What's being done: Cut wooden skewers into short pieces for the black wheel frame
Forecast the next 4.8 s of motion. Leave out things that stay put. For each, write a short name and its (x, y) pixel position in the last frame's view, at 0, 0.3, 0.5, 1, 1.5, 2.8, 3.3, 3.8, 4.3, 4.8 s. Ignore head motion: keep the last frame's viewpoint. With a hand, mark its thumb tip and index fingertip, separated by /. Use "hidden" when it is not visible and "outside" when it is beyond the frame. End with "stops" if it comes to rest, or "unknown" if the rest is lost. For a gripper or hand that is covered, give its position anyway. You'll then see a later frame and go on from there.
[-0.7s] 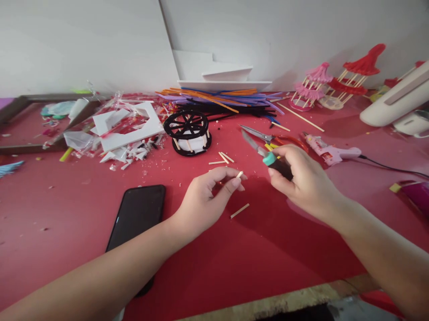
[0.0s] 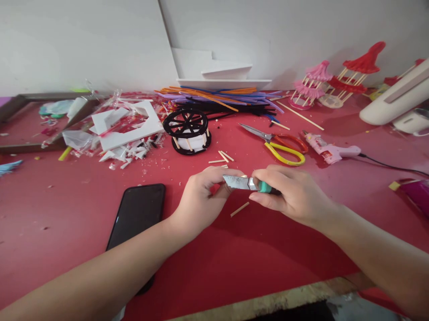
teal and black utility knife: (267, 186) (267, 187) (267, 188) (267, 189) (267, 189) (270, 196) (270, 195) (271, 196) (272, 198) (293, 160)
left hand: (230, 183)/(243, 180) (234, 183)/(249, 184) (231, 184)/(249, 184) (228, 187)/(245, 183) (229, 189)/(247, 185) (230, 198)/(245, 202) (232, 196)/(248, 206) (233, 196)/(246, 208) (226, 198)/(246, 207) (238, 196)/(252, 209)
right hand: (253, 197)/(253, 185) (255, 196)/(254, 188) (255, 196)/(255, 189) (254, 197)/(255, 190) (254, 198)/(258, 194) (252, 206)/(263, 205) (255, 203)/(266, 205) (255, 206)/(265, 205) (255, 206)/(271, 207) (285, 163)/(289, 177)

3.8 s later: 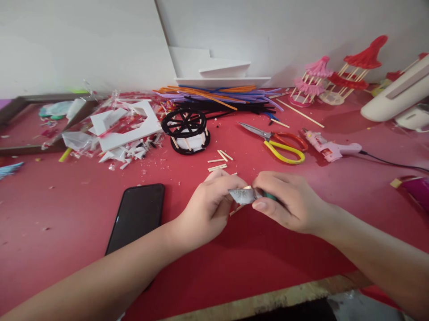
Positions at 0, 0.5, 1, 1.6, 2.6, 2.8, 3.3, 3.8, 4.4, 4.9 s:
teal and black utility knife: (269, 195) (270, 197) (291, 159) (269, 194) (269, 196) (270, 197) (270, 199) (271, 197) (275, 181) (270, 200)
left hand: (232, 195)/(245, 207) (224, 197)/(244, 206) (237, 195)/(250, 208) (235, 192)/(249, 193) (232, 192)/(249, 193) (228, 192)/(249, 194) (223, 191)/(246, 194) (226, 189)/(245, 192) (237, 189)/(247, 195) (231, 192)/(248, 195)
right hand: (253, 205)/(264, 204) (254, 205)/(270, 206) (283, 162)/(288, 176) (255, 202)/(259, 197) (253, 205)/(262, 201) (252, 207)/(267, 205) (251, 208)/(272, 208) (251, 205)/(269, 206) (263, 185)/(277, 194) (252, 208)/(270, 206)

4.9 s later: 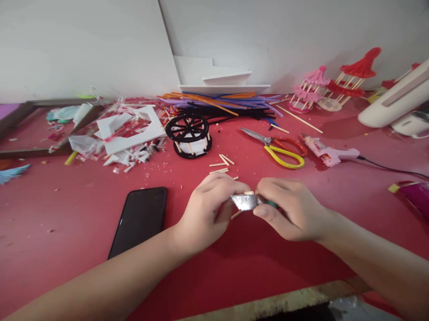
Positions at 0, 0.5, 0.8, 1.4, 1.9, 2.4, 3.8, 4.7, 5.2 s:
short wooden skewer piece: (247, 193) (248, 198) (264, 236) (249, 195) (245, 187) (239, 183) (249, 193) (253, 212) (252, 206)
teal and black utility knife: (271, 203) (271, 207) (279, 175) (288, 205) (292, 201) (269, 207) (270, 202) stops
left hand: (233, 195)/(250, 198) (231, 198)/(249, 204) (238, 210)/(257, 227) (246, 199)/(252, 200) (252, 197)/(250, 189) (247, 186)/(242, 184) (243, 196)/(251, 197) (243, 206)/(258, 219) (237, 191)/(252, 197)
right hand: (254, 211)/(271, 210) (253, 218)/(274, 215) (266, 183)/(281, 193) (254, 217)/(259, 197) (263, 196)/(260, 194) (248, 221)/(251, 201) (255, 209)/(269, 209) (266, 198)/(280, 201) (255, 210)/(265, 209)

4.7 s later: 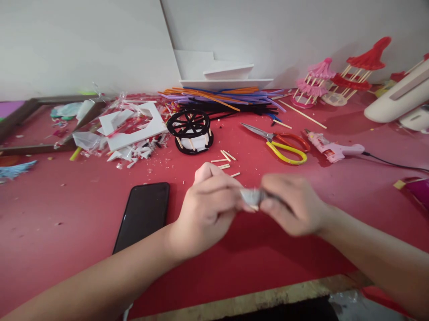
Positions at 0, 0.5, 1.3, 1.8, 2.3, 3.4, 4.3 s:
short wooden skewer piece: (253, 207) (252, 201) (251, 192) (252, 197) (256, 212) (247, 186) (245, 186)
teal and black utility knife: (271, 197) (270, 195) (272, 201) (273, 204) (292, 153) (267, 195) (268, 200)
left hand: (244, 201)/(259, 214) (237, 187)/(252, 192) (238, 191)/(253, 196) (245, 194)/(252, 203) (243, 196)/(256, 211) (237, 187)/(248, 189) (239, 189)/(246, 191)
right hand: (266, 193)/(280, 196) (255, 204)/(265, 204) (257, 211)/(272, 208) (257, 214)/(275, 211) (279, 161)/(293, 176) (251, 202)/(266, 203) (252, 205)/(266, 205)

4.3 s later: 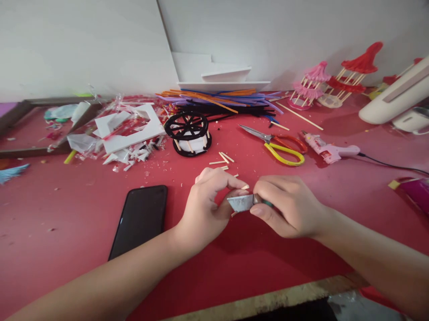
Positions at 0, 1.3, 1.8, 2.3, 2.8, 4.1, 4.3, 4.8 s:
short wooden skewer piece: (244, 188) (248, 197) (246, 191) (248, 192) (249, 194) (245, 192) (246, 193) (233, 179)
teal and black utility knife: (267, 202) (270, 206) (269, 199) (270, 201) (270, 202) (268, 201) (268, 202) (271, 168)
left hand: (238, 191)/(245, 193) (237, 194)/(250, 202) (236, 186)/(246, 193) (237, 189)/(250, 194) (235, 191)/(250, 195) (237, 193)/(243, 195) (238, 193)/(244, 197) (236, 176)/(236, 177)
right hand: (251, 207)/(265, 207) (253, 211)/(269, 212) (256, 206)/(271, 208) (254, 209)/(268, 210) (253, 210)/(270, 210) (251, 208)/(267, 209) (251, 207)/(267, 209) (264, 169)/(265, 166)

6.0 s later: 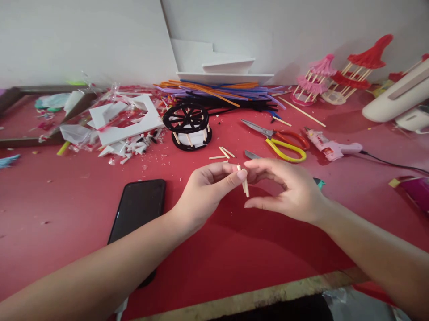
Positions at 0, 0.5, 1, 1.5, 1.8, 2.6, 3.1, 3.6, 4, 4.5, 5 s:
short wooden skewer piece: (241, 180) (245, 186) (249, 193) (252, 194) (252, 191) (241, 208) stops
short wooden skewer piece: (246, 183) (249, 186) (253, 193) (255, 194) (255, 191) (260, 168) (253, 173) (256, 188) (253, 189) stops
short wooden skewer piece: (235, 171) (235, 171) (235, 171) (235, 171) (235, 171) (235, 171) (241, 167) (253, 188) (250, 189) stops
left hand: (247, 173)/(245, 176) (253, 181)/(251, 185) (259, 190)/(254, 190) (252, 181)/(256, 189) (248, 177)/(254, 186) (239, 191)/(237, 187) (234, 171)/(240, 171) (261, 188)/(252, 196) (258, 192)/(250, 193) (262, 197)/(251, 196) (262, 198)/(251, 196)
right hand: (248, 206)/(244, 170) (249, 202)/(244, 172) (252, 210)/(246, 178) (252, 208)/(251, 181) (252, 207)/(251, 180) (258, 183)/(262, 156) (247, 190)/(252, 163) (250, 207)/(254, 176) (248, 210)/(251, 176) (250, 210)/(253, 179) (251, 212)/(253, 179)

